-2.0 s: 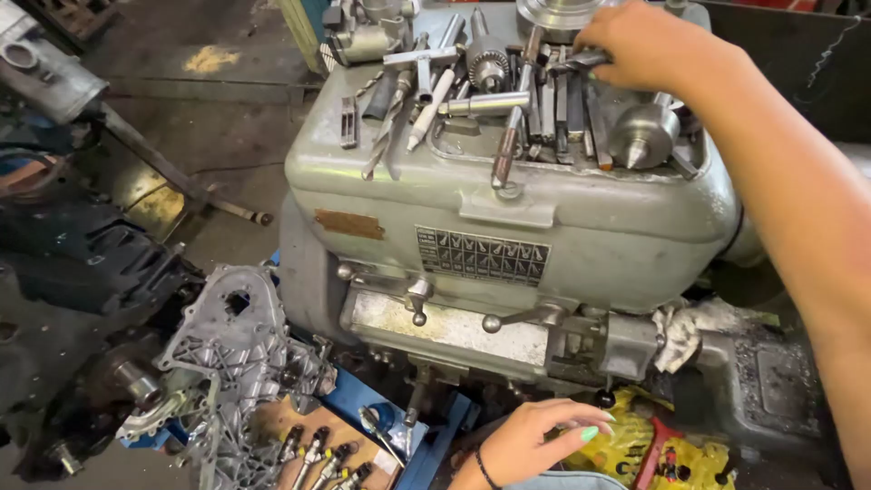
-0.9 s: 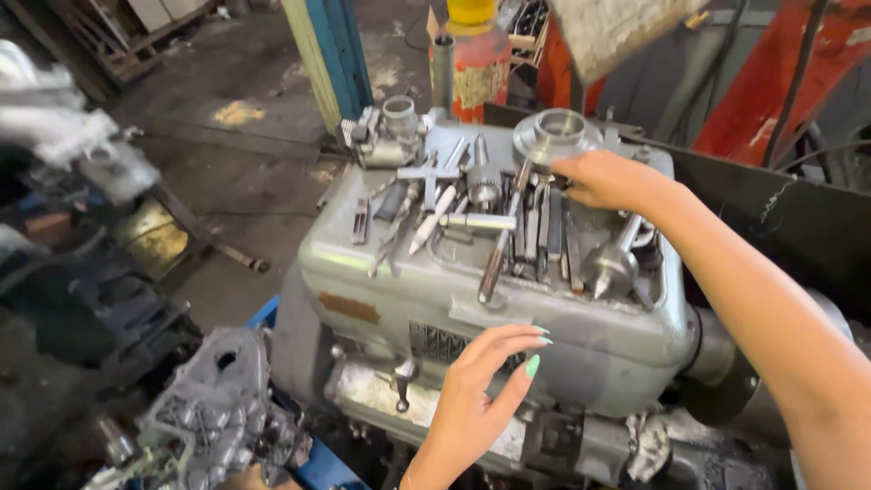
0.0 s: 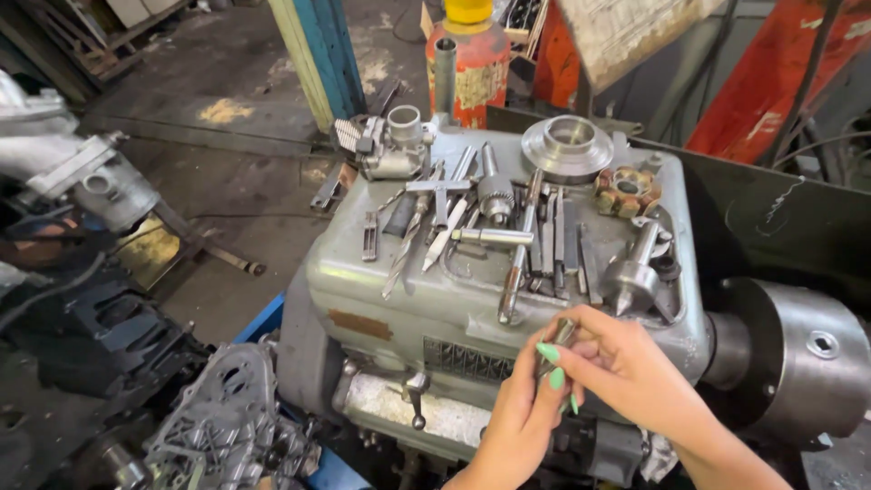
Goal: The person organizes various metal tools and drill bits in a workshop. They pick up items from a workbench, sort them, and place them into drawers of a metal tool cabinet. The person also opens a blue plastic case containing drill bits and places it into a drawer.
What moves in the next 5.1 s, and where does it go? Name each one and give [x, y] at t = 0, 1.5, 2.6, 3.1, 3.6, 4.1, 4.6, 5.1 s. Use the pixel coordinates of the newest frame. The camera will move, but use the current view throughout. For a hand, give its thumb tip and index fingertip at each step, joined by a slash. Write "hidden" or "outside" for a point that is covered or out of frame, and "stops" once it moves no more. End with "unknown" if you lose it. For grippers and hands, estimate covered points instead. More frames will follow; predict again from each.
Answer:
short thick drill bit: [558, 340] [389, 356] [395, 332] [351, 362] [356, 350] [405, 327] [385, 345] [391, 348]
long twist drill bit: [406, 248] [411, 217] [407, 288] [349, 305] [355, 302] [410, 278] [392, 303] [401, 305]
small thin drill bit: [391, 200] [391, 200] hidden hidden [357, 174] [427, 299] [414, 318] [424, 320]
large T-handle chuck key: [523, 238] [523, 238] [523, 238] [523, 238] [523, 238] [523, 238] [517, 244] [577, 212]
left hand: [555, 366]/[560, 326] [405, 358]/[414, 344] [412, 337]/[412, 295] [387, 358]/[370, 319] [392, 341]/[393, 315] [449, 328]/[451, 326] [431, 348]/[433, 332] [438, 351]/[442, 336]
right hand: [549, 356]/[543, 341] [411, 267]/[392, 270] [362, 221]/[371, 224] [389, 202]/[384, 203] [375, 183]/[363, 178] [425, 293]/[423, 283] [495, 249]/[502, 236] [581, 231]/[559, 213]

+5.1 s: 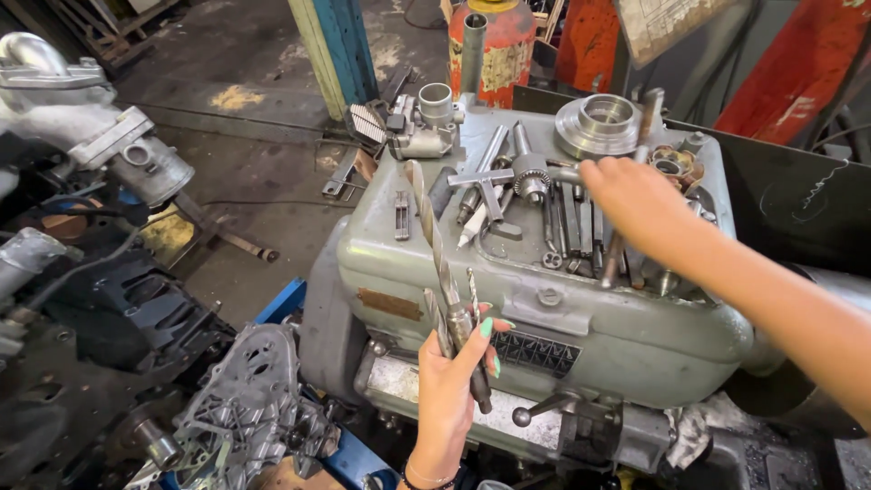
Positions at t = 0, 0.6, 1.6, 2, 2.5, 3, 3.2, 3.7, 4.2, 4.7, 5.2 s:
short thick drill bit: [437, 321] [445, 306] [438, 309] [435, 316] [430, 325] [422, 329] [425, 328] [428, 334] [426, 334] [462, 333] [491, 367]
long twist drill bit: [445, 279] [455, 266] [449, 271] [446, 275] [443, 286] [432, 290] [435, 288] [437, 293] [435, 299] [471, 302] [506, 333]
small thin drill bit: [474, 293] [479, 279] [473, 283] [470, 290] [466, 299] [456, 303] [460, 301] [462, 306] [456, 309] [490, 310] hidden
medium twist drill bit: hidden hidden hidden hidden hidden [489, 212] [489, 212] [504, 242] [523, 279] [547, 325] [534, 362]
large T-handle chuck key: [630, 184] [631, 205] stops
white marker pen: [474, 223] [474, 223] [474, 223] [474, 223] [511, 221] [537, 220] [550, 216] [556, 203] stops
left hand: [486, 325]/[487, 310] [493, 307]/[493, 297] [485, 314]/[488, 302] [482, 319]/[485, 307] [478, 329]/[481, 317] [468, 332]/[470, 318] [472, 333]/[473, 318] [474, 337]/[476, 322] [470, 340]/[474, 323] [508, 341]/[508, 321] [544, 384]/[541, 368]
right hand: [623, 208]/[601, 189] [549, 203]/[553, 196] [621, 169]/[589, 159] [546, 231]/[533, 227] [497, 237]/[470, 231] [568, 269]/[525, 253] [579, 267]/[538, 256] [498, 235]/[492, 239] [493, 236]/[497, 237] [547, 287]/[529, 283] [531, 344]/[526, 294]

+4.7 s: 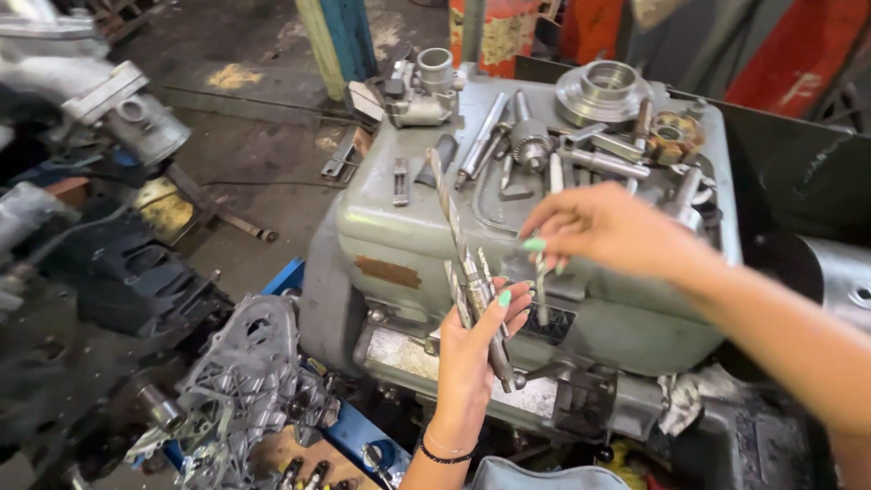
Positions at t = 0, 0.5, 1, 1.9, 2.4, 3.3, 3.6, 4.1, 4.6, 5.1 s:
short thick drill bit: [457, 294] [485, 326] outside hidden hidden hidden hidden hidden outside outside
long twist drill bit: [467, 264] [501, 293] outside hidden hidden hidden hidden hidden hidden outside
medium twist drill bit: [540, 283] [528, 321] outside hidden hidden hidden hidden hidden outside outside
left hand: [503, 300]/[503, 283] [536, 341]/[534, 327] outside unknown
right hand: [542, 245]/[524, 243] [524, 302]/[521, 255] outside unknown

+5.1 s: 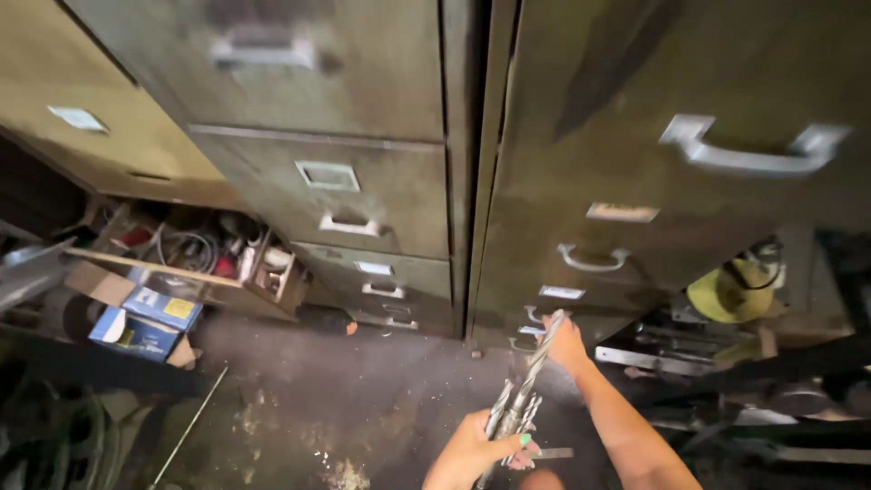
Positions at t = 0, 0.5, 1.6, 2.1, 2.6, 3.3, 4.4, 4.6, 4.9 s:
short thick drill bit: [498, 408] [497, 389] [528, 340] hidden hidden hidden hidden hidden hidden
long twist drill bit: [525, 388] [521, 373] [546, 351] [549, 347] hidden hidden hidden hidden hidden
medium twist drill bit: [528, 414] [521, 393] hidden hidden hidden hidden hidden hidden hidden
olive drawer with white label: [555, 304] [548, 310] [549, 386] [554, 400] [553, 403] [537, 408] [545, 328] stops
left hand: [529, 438]/[529, 433] [515, 414]/[518, 411] [509, 368]/[511, 363] [518, 348]/[521, 345] [557, 336]/[570, 332] [559, 380]/[554, 350] [549, 291]/[543, 260] [497, 349]/[514, 327] [404, 489]/[391, 445]
right hand: [538, 336]/[541, 316] [524, 320]/[539, 334] [517, 396]/[528, 406] [518, 412]/[530, 423] [527, 419]/[533, 420] [568, 377]/[588, 347] [565, 279]/[601, 263] [547, 355]/[571, 324] [498, 479]/[497, 426]

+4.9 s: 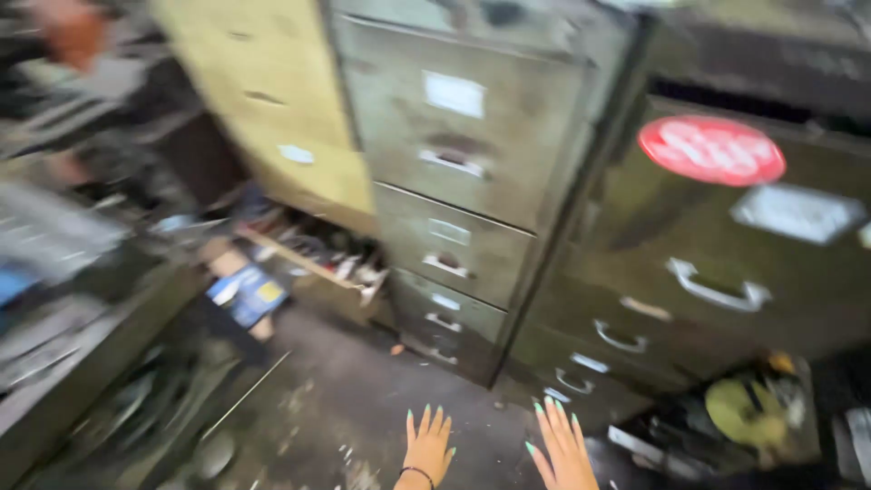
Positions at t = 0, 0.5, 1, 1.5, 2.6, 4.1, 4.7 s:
left hand: [455, 449]/[450, 418] outside outside unknown
right hand: [529, 447]/[538, 409] outside/[338, 465] outside unknown

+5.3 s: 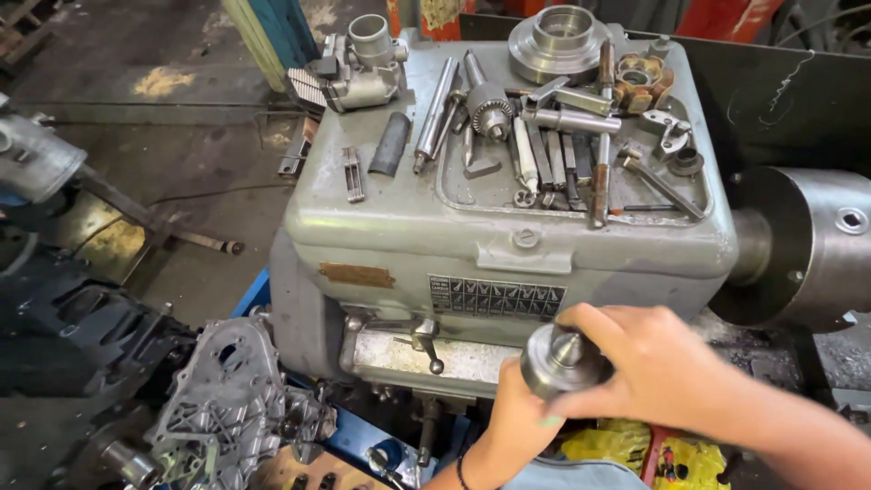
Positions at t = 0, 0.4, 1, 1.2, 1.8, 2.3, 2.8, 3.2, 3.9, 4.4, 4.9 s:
large T-handle chuck key: [604, 125] [604, 125] [604, 125] [604, 125] [604, 125] [604, 125] [604, 125] [604, 125] [611, 105] [436, 105] [431, 107]
small square-tube T wrench: [580, 99] [580, 99] [579, 66] [590, 185] [525, 337] [526, 301] [552, 275] [544, 288] [527, 303] [506, 308] [487, 297]
steel lathe live center: [561, 362] [524, 371] [487, 346] [472, 331] [485, 369] [484, 329] [516, 302] [504, 311] [484, 328] [462, 335] [445, 324]
dark lathe tool bar with brass tip: [664, 188] [664, 188] [664, 188] [664, 188] [664, 188] [649, 168] [581, 254] [557, 275] [535, 285] [513, 288] [495, 279]
left hand: [590, 382]/[575, 383] [561, 381]/[564, 356] [535, 357]/[524, 328] [521, 327]/[516, 275] [552, 359]/[551, 309] [542, 326]/[545, 284] [577, 305]/[563, 264] [576, 313]/[567, 274] [550, 334]/[549, 291] [532, 339]/[527, 296] [514, 326]/[508, 282]
right hand: [551, 423]/[569, 332] [609, 52]/[601, 44] [608, 94]/[607, 68] [587, 220]/[577, 236] [548, 353]/[540, 326] [658, 184]/[686, 184] [585, 275]/[586, 229] [633, 205]/[606, 194] [596, 124]/[605, 105] [439, 120]/[437, 120] [435, 104]/[448, 99]

